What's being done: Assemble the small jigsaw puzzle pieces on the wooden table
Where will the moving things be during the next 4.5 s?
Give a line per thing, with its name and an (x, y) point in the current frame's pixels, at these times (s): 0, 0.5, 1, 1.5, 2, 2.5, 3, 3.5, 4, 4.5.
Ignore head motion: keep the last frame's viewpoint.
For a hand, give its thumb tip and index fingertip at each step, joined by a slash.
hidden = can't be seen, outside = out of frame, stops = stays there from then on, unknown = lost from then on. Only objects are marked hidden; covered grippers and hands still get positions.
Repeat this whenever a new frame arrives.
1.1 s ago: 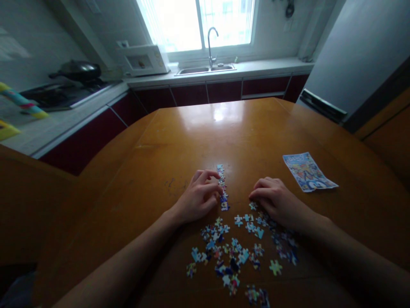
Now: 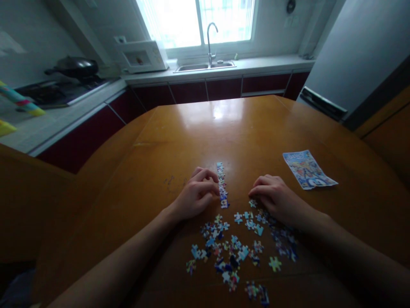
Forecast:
left hand: (210, 193)/(221, 199) (215, 198)/(225, 207) (212, 192)/(224, 196) (210, 188)/(221, 187) (209, 188)/(220, 183) (211, 185)/(220, 174) (209, 184)/(219, 172) (211, 184)/(220, 181) stops
right hand: (258, 195)/(250, 201) (257, 195)/(250, 201) (257, 195)/(250, 200) (256, 195)/(251, 201) (257, 194)/(251, 201) (257, 195)/(250, 200) (260, 194)/(251, 201) (261, 195)/(256, 204) (260, 206)/(249, 214) (255, 219)/(244, 227)

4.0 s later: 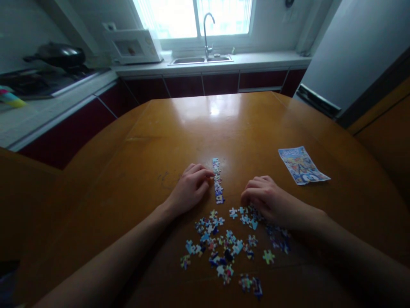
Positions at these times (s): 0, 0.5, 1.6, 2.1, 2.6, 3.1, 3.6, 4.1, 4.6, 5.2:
white and purple puzzle piece: hidden hidden hidden hidden hidden hidden hidden hidden (292, 236) (226, 197)
left hand: (207, 180)/(215, 179) (207, 180)/(216, 180) (208, 180)/(216, 180) (208, 179)/(215, 179) (208, 179)/(215, 180) (209, 179)/(215, 180) (209, 179)/(214, 179) (209, 179)/(214, 178) (208, 179)/(214, 178) (215, 198)/(222, 206)
right hand: (255, 202)/(244, 209) (250, 214)/(239, 222) (250, 189)/(246, 187) (260, 176)/(257, 175) (228, 220)/(225, 220) (235, 209)/(229, 207) (294, 236)/(289, 232) (300, 241)/(286, 236) (298, 243)/(295, 245) (229, 199)/(229, 201)

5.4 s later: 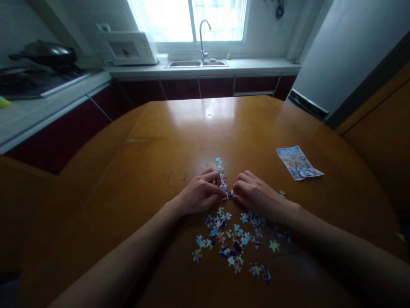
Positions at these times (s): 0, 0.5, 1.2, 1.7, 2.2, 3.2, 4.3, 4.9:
left hand: (221, 192)/(229, 200) (221, 192)/(229, 199) (220, 193)/(228, 199) (221, 195)/(231, 196) (218, 193)/(230, 193) (213, 182)/(223, 186) stops
right hand: (234, 194)/(235, 196) (234, 196)/(235, 197) (233, 195)/(232, 201) (233, 195)/(231, 198) (240, 190)/(237, 190) (245, 192)/(233, 195) (253, 183)/(244, 185) (237, 212)/(233, 215)

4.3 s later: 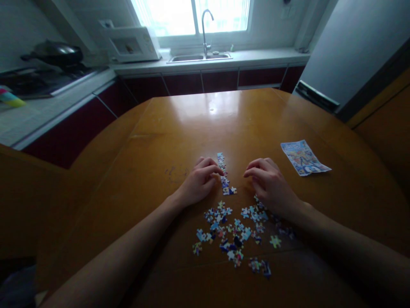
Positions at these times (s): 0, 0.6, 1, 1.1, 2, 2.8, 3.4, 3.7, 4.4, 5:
dark blue puzzle piece: hidden hidden hidden hidden (230, 246) (246, 182) (244, 177) (244, 184) (244, 199) (240, 202)
right hand: (254, 178)/(245, 180) (236, 208)/(233, 211) (231, 235)/(230, 237) (231, 233)/(233, 235) (236, 253)/(237, 256) (247, 183)/(251, 183) (245, 179)/(244, 175) (246, 186)/(245, 185) (247, 200)/(247, 202) (243, 202)/(242, 204)

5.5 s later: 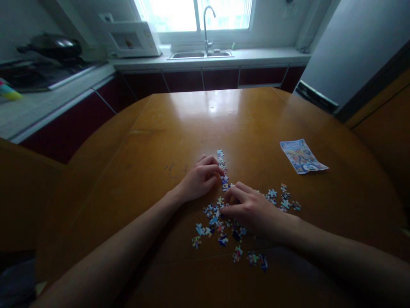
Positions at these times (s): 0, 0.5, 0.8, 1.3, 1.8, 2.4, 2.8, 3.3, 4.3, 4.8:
navy and white puzzle piece: (222, 210) (222, 209) (233, 185) (236, 178) (230, 182) stops
left hand: (213, 176)/(225, 178) (214, 175)/(225, 178) (218, 177)/(226, 183) (220, 180)/(226, 188) (220, 180)/(226, 187) (217, 182)/(227, 186) (218, 181)/(231, 186) stops
right hand: (229, 214)/(224, 219) (230, 215)/(223, 218) (237, 192)/(232, 191) (239, 178)/(236, 172) (233, 182)/(230, 182) (236, 181)/(231, 184) (239, 184)/(231, 189) (239, 183)/(232, 186) (242, 184)/(234, 188) (236, 187)/(234, 188)

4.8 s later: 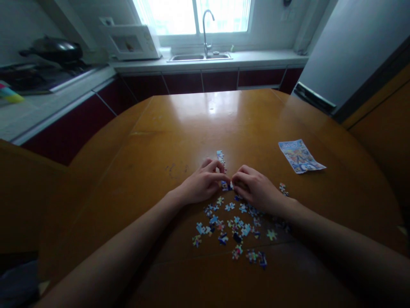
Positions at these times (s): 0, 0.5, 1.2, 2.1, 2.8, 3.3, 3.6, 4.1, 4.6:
purple patterned puzzle piece: (223, 233) (223, 233) (224, 226) (239, 183) (242, 178) (236, 183) stops
left hand: (217, 182)/(230, 184) (217, 180)/(229, 179) (218, 179)/(227, 182) (218, 178)/(226, 182) (223, 178)/(229, 177) (233, 189)/(233, 184) (234, 192)/(230, 185) (234, 194)/(235, 186) (231, 187)/(230, 178)
right hand: (236, 187)/(234, 187) (239, 183)/(235, 185) (229, 219)/(226, 224) (241, 184)/(238, 182) (243, 176)/(245, 176) (236, 183)/(237, 176) (238, 182)/(237, 184) (236, 184)/(238, 182) (239, 186)/(237, 187)

